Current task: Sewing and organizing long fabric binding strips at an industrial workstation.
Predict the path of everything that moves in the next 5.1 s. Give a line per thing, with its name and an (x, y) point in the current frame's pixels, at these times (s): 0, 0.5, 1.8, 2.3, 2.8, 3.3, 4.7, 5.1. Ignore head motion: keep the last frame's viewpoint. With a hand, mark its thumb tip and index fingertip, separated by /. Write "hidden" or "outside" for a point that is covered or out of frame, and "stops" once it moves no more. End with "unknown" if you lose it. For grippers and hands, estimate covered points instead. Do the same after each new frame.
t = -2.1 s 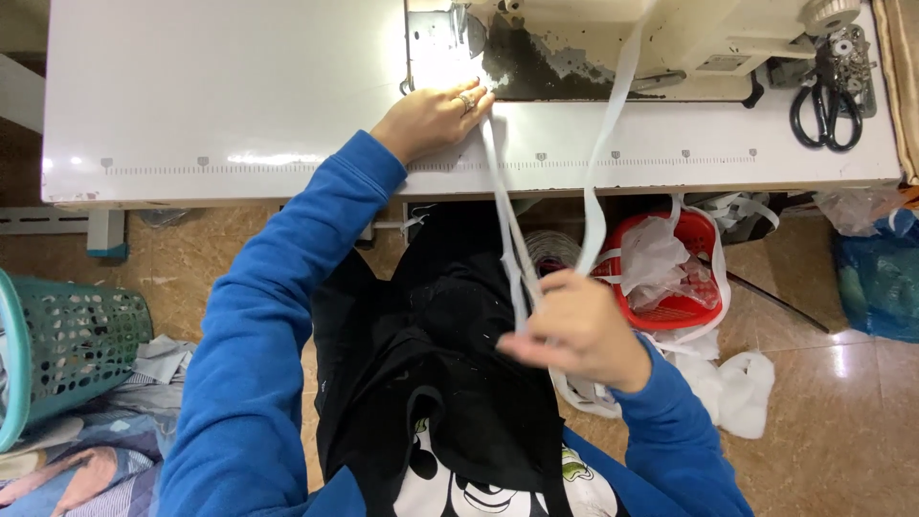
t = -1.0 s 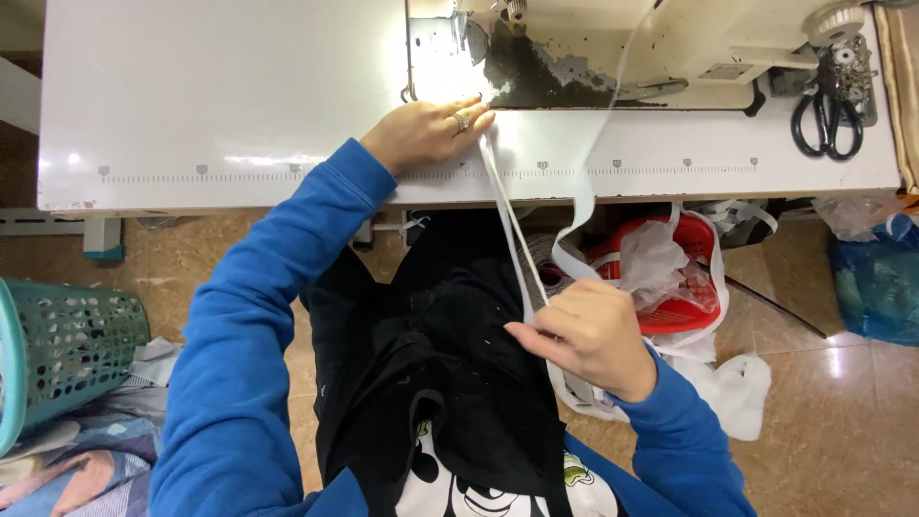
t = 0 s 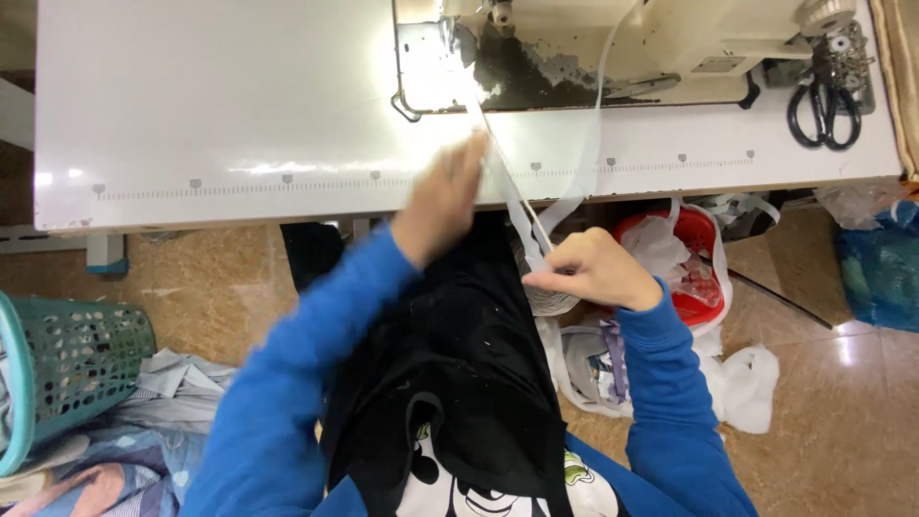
long white fabric binding strip: (528, 247) (583, 199) (523, 358) (509, 323) (513, 325) (514, 326) (511, 279) (514, 285)
thin white piping cord: (537, 227) hidden (539, 349) (519, 321) (523, 309) (527, 312) (522, 267) (524, 273)
left hand: (477, 171)/(489, 143) (640, 324)/(645, 319) (467, 151)/(486, 135) (453, 133)/(485, 122) (457, 133)/(483, 125) (450, 129)/(483, 115) (439, 113)/(484, 103) (444, 120)/(486, 112)
right hand: (526, 279)/(566, 279) (582, 229)/(596, 248) (505, 414)/(567, 425) (492, 380)/(553, 398) (492, 374)/(547, 380) (495, 382)/(542, 386) (495, 322)/(542, 330) (494, 327)/(537, 337)

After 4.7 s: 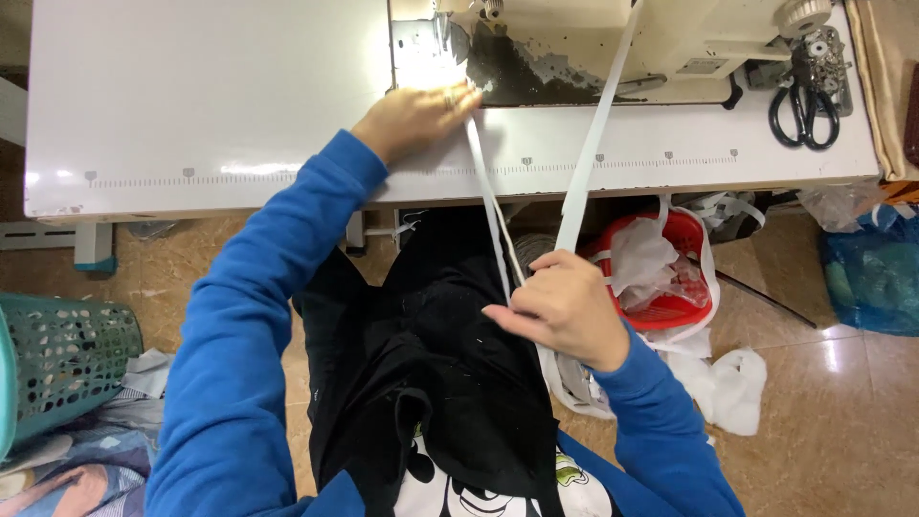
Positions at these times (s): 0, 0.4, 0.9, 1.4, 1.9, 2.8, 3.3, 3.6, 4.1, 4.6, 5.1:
long white fabric binding strip: (503, 269) (505, 274) (497, 295) (496, 297) (508, 294) (507, 310) (509, 301) (509, 302) (499, 316) (525, 298) (537, 241)
thin white piping cord: (513, 253) (515, 258) (509, 280) (508, 291) (520, 284) (516, 293) (522, 284) (520, 290) (508, 301) (533, 271) (518, 278)
left hand: (434, 107)/(477, 98) (438, 115)/(480, 106) (436, 119)/(479, 112) (460, 130)/(483, 120) (456, 118)/(476, 111) (449, 129)/(479, 122) (443, 118)/(482, 109) (443, 116)/(483, 113) (440, 118)/(481, 112) stops
right hand: (486, 307)/(532, 314) (485, 310)/(527, 321) (481, 344)/(528, 351) (484, 350)/(522, 359) (500, 334)/(531, 346) (486, 363)/(530, 371) (493, 349)/(532, 359) (488, 351)/(534, 364) (479, 369)/(526, 372) (504, 344)/(543, 354) (543, 282)/(566, 296)

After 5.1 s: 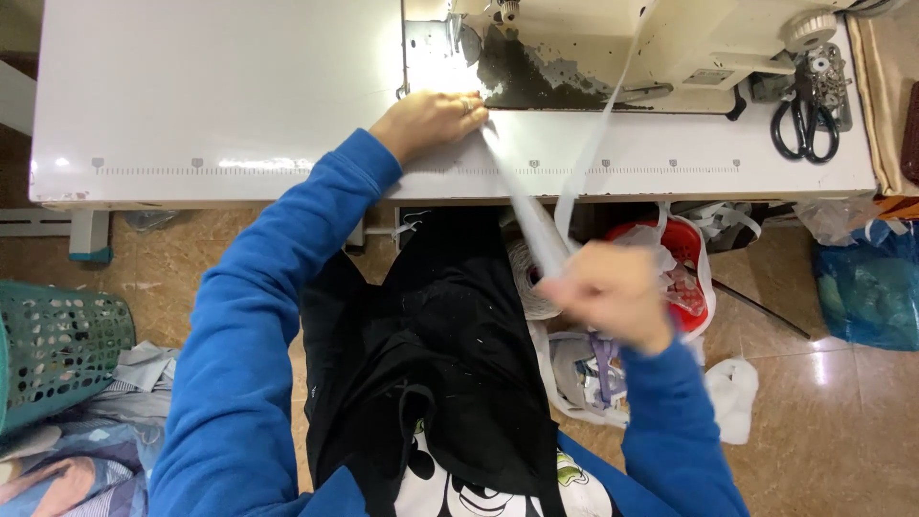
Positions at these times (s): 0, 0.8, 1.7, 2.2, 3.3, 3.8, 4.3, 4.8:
long white fabric binding strip: (543, 244) (493, 296) (588, 140) (506, 178) (513, 256) (476, 290) (496, 332) (590, 280)
thin white piping cord: (526, 279) (505, 288) (560, 239) hidden (539, 238) (503, 236) (508, 332) (509, 314)
left hand: (452, 122)/(486, 110) (467, 137)/(490, 133) (463, 87)/(481, 70) (445, 99)/(487, 86) (502, 242)/(511, 234) (481, 297)/(478, 270) (459, 159)/(467, 150) (465, 122)/(483, 113)
right hand: (550, 284)/(572, 299) (486, 343)/(512, 354) (594, 168)/(595, 186) (508, 195)/(525, 215) (527, 297)/(547, 276) (491, 343)/(499, 293) (480, 386)/(533, 407) (579, 331)/(587, 319)

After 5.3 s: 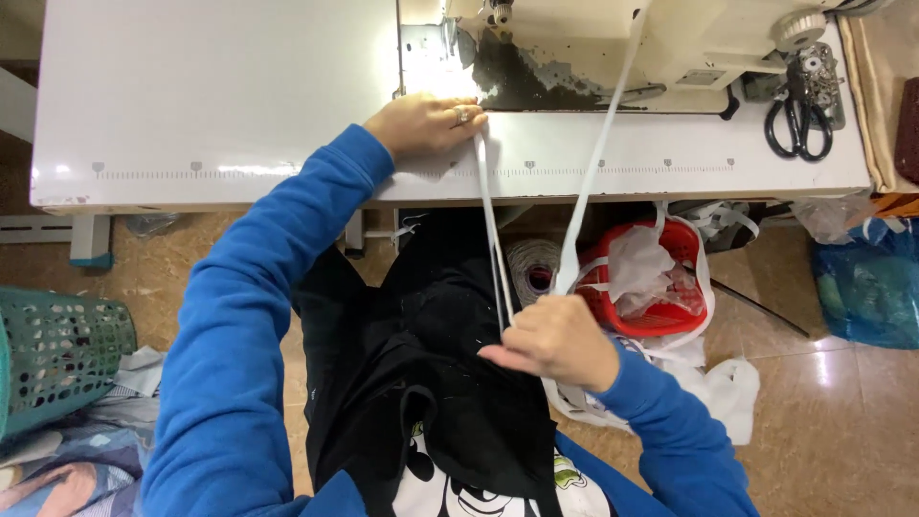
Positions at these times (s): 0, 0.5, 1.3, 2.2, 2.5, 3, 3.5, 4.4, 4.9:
long white fabric binding strip: (498, 287) (532, 235) (489, 186) (547, 198) (553, 211) (526, 309) (489, 331) (499, 300) (494, 300)
thin white piping cord: (507, 287) (544, 217) (503, 173) (589, 257) (584, 293) (536, 291) (499, 325) (513, 284) (506, 288)
left hand: (461, 131)/(482, 118) (439, 82)/(475, 73) (445, 88)/(478, 80) (601, 275)/(617, 256) (562, 393)/(601, 363) (453, 187)/(457, 178) (464, 150)/(480, 136) (439, 104)/(476, 92) (449, 120)/(482, 113)
right hand: (485, 343)/(536, 347) (524, 276)/(561, 282) (479, 206)/(513, 227) (535, 220)/(580, 216) (554, 240)/(576, 245) (518, 343)/(552, 366) (469, 376)/(521, 397) (488, 336)/(534, 359) (476, 343)/(528, 363)

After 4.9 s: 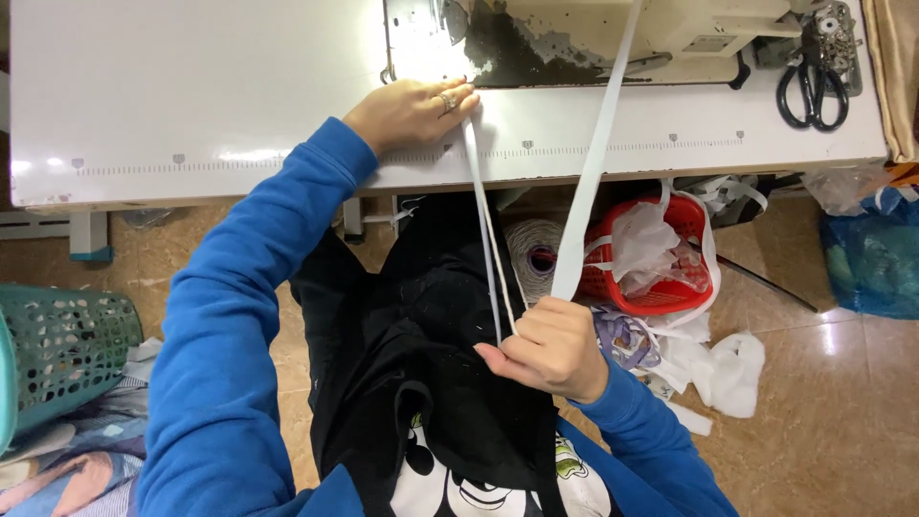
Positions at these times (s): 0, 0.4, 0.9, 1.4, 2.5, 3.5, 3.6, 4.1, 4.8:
long white fabric binding strip: (492, 294) (498, 297) (514, 275) (492, 264) (499, 291) (501, 316) (519, 316) (516, 309) (511, 312)
thin white piping cord: (504, 284) (510, 283) (529, 264) (503, 255) (507, 280) (511, 302) (531, 299) (527, 299) (523, 300)
left hand: (442, 106)/(475, 98) (438, 98)/(475, 84) (437, 75)/(475, 62) (448, 106)/(474, 95) (440, 101)/(481, 96) stops
right hand: (474, 342)/(528, 361) (478, 343)/(524, 355) (507, 326)/(534, 340) (478, 306)/(503, 315) (478, 343)/(525, 354) (485, 379)/(532, 384) (499, 377)/(546, 384) (495, 370)/(542, 379) (489, 374)/(540, 380)

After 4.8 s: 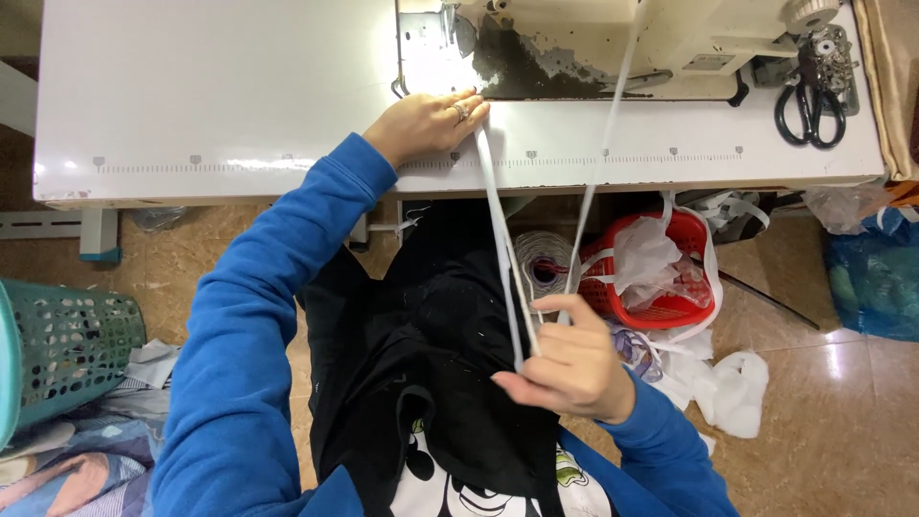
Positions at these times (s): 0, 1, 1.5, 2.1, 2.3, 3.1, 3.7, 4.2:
long white fabric binding strip: (513, 316) (514, 299) (503, 306) (615, 268) (508, 289) (490, 308) (501, 299) (524, 244)
thin white piping cord: (524, 302) (525, 287) (513, 291) (616, 215) (519, 273) (499, 298) (510, 287) hidden
left hand: (447, 115)/(487, 106) (446, 115)/(487, 105) (445, 115)/(487, 104) (443, 85)/(480, 75) (445, 95)/(485, 80) (462, 124)/(484, 116) (462, 118)/(482, 107) (441, 91)/(482, 84)
right hand: (490, 372)/(540, 380) (497, 345)/(536, 359) (486, 355)/(525, 363) (621, 298)/(615, 310) (491, 339)/(533, 350) (478, 359)/(515, 368) (486, 350)/(523, 355) (534, 287)/(548, 299)

